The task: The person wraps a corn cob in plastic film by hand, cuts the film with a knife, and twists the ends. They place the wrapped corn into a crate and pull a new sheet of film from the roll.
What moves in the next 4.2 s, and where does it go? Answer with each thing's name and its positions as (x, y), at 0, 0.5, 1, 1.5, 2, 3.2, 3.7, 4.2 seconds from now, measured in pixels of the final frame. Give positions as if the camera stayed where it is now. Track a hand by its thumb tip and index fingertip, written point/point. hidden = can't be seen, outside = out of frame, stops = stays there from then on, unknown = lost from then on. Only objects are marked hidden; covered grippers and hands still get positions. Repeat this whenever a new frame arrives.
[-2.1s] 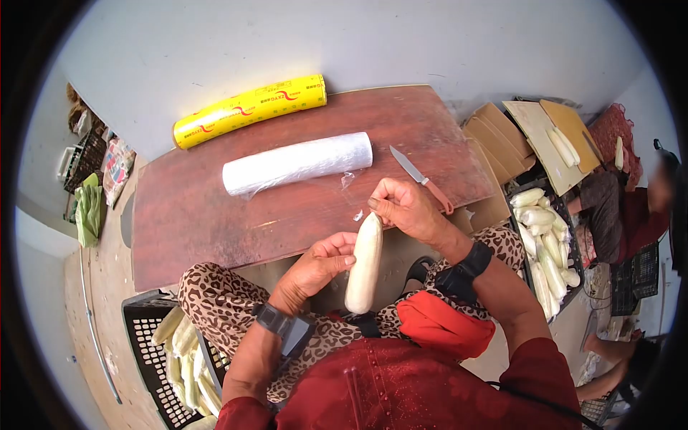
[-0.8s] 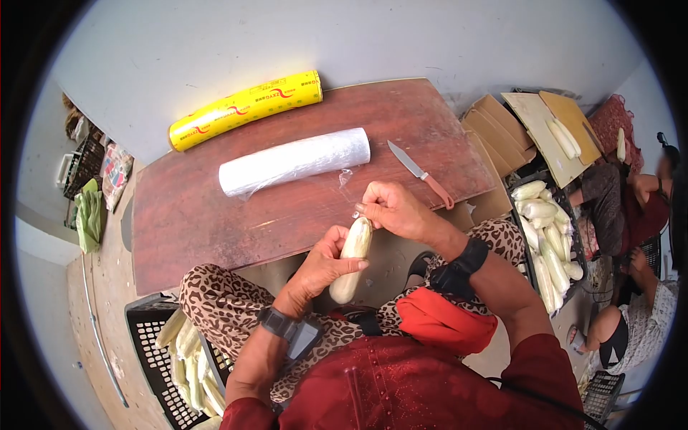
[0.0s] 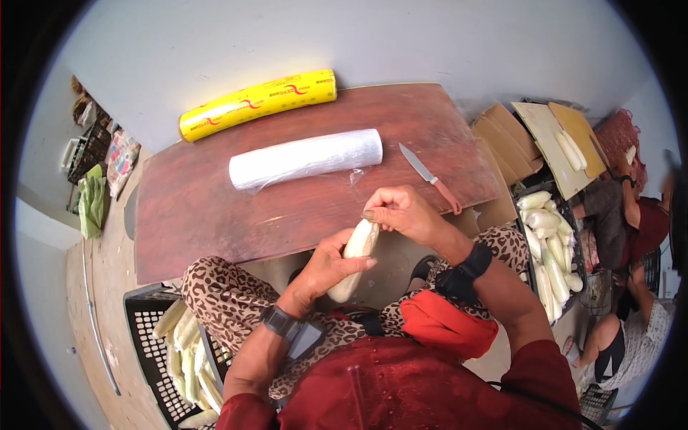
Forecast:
film-wrapped corn cob: (354, 259) (349, 263) (346, 269) (340, 271) (344, 273) (114, 308) (163, 363) (173, 363)
left hand: (375, 263)/(373, 237) (367, 261)/(369, 244) (365, 265)/(371, 249) (356, 259)/(365, 247) (357, 254)/(367, 246) (93, 323)/(96, 313) (165, 369)/(161, 375) (181, 370)/(171, 374)
right hand: (365, 215)/(366, 217) (364, 228)/(358, 216) (366, 229)/(361, 217) (354, 224)/(353, 213) (352, 219)/(355, 216) (356, 201)/(350, 188) (359, 203)/(354, 194) (354, 214)/(347, 207)

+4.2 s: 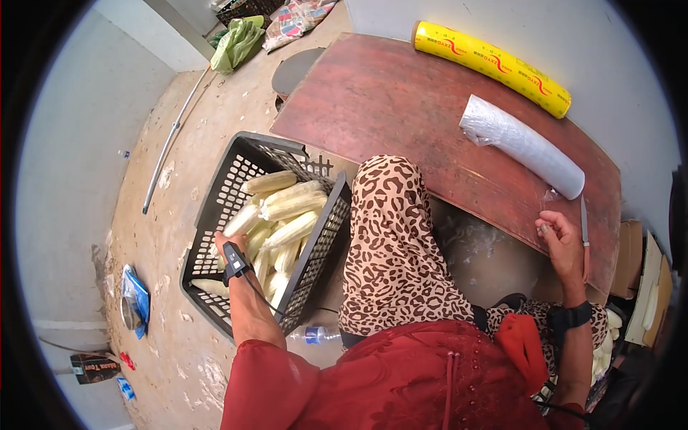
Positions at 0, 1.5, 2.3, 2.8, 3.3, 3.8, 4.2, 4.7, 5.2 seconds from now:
film-wrapped corn cob: (240, 224) (234, 242) (267, 291) hidden hidden hidden hidden hidden hidden
left hand: (244, 236)/(228, 232) (238, 261)/(226, 253) (260, 292)/(252, 281) (402, 219)/(407, 191) (517, 154)/(517, 140) (501, 196)/(504, 184) (507, 158)/(505, 141) (475, 161)/(466, 142) (456, 149)/(455, 149)
right hand: (543, 226)/(540, 216) (535, 233)/(532, 227) (537, 244)/(535, 237) (551, 251)/(548, 243) (580, 246)/(579, 240) (551, 237)/(552, 225) (553, 225)/(553, 210) (554, 206)/(551, 197) (562, 208)/(559, 208)

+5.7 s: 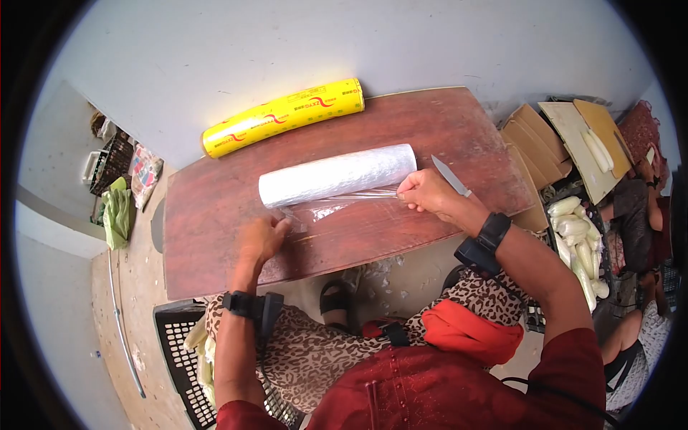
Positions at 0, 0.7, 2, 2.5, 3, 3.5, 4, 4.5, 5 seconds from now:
white roll of clear plastic film: (338, 174) (337, 173) (332, 145) (334, 155) (336, 163) (338, 167) stops
left hand: (285, 227)/(278, 230) (268, 220)/(268, 224) (190, 142)/(194, 144) (262, 286)/(258, 288) (307, 307)/(306, 304) (305, 297)/(303, 297) (300, 296)/(303, 294) (284, 313)/(284, 307) (312, 232)/(296, 197)
right hand: (400, 197)/(400, 196) (402, 190)/(401, 189) (400, 78)/(396, 76) (434, 232)/(431, 230) (423, 267)/(422, 265) (415, 263)/(412, 261) (419, 265)/(413, 256) (437, 285)/(442, 277) (416, 265)/(409, 231)

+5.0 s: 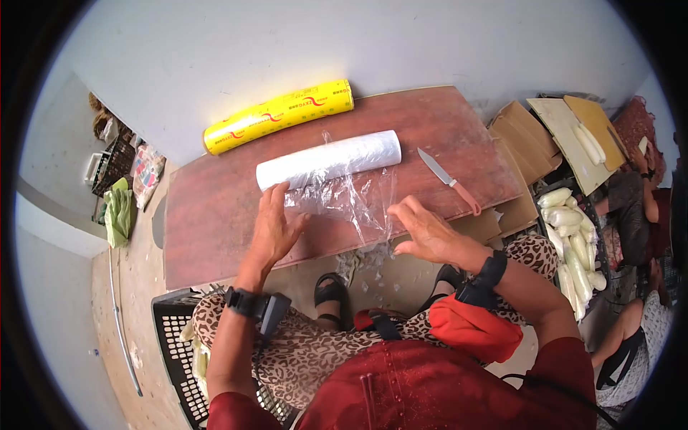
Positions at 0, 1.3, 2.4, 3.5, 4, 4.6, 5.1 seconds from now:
left hand: (302, 216)/(288, 183) (293, 293)/(297, 289) (299, 290)/(298, 289) stops
right hand: (402, 247)/(394, 214) (419, 257)/(418, 256) (383, 247)/(387, 232) (308, 186)/(306, 185) (353, 210)/(355, 203) (417, 255)/(416, 249) (389, 247)/(390, 241)

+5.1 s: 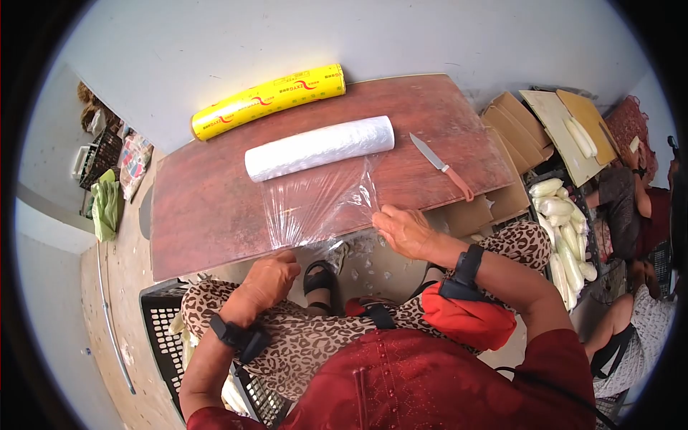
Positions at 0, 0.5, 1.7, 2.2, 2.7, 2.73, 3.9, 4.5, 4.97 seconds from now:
right hand: (381, 232)/(382, 225) (400, 244)/(402, 240) (368, 235)/(359, 230) (322, 183)/(308, 172) (311, 179)/(305, 178) (310, 178)/(305, 178) (322, 189)/(318, 184) (406, 249)/(407, 246) (417, 248)/(416, 245)

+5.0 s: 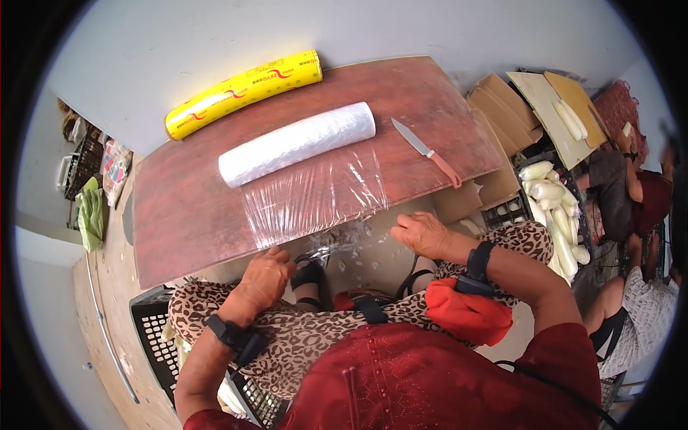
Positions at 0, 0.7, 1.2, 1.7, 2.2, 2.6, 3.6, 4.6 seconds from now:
left hand: (282, 277)/(287, 274) (288, 274)/(289, 271) (289, 277)/(290, 270) (290, 281)/(297, 261) (294, 271)/(297, 255) (300, 268)/(297, 248) (300, 269)/(296, 239) (298, 270)/(295, 240)
right hand: (403, 239)/(403, 236) (376, 232)/(377, 228) (382, 240)/(381, 240) (383, 236)/(382, 238) (387, 232)/(384, 231) (390, 233)/(386, 232) (385, 234)/(386, 233) (384, 250)/(375, 228)

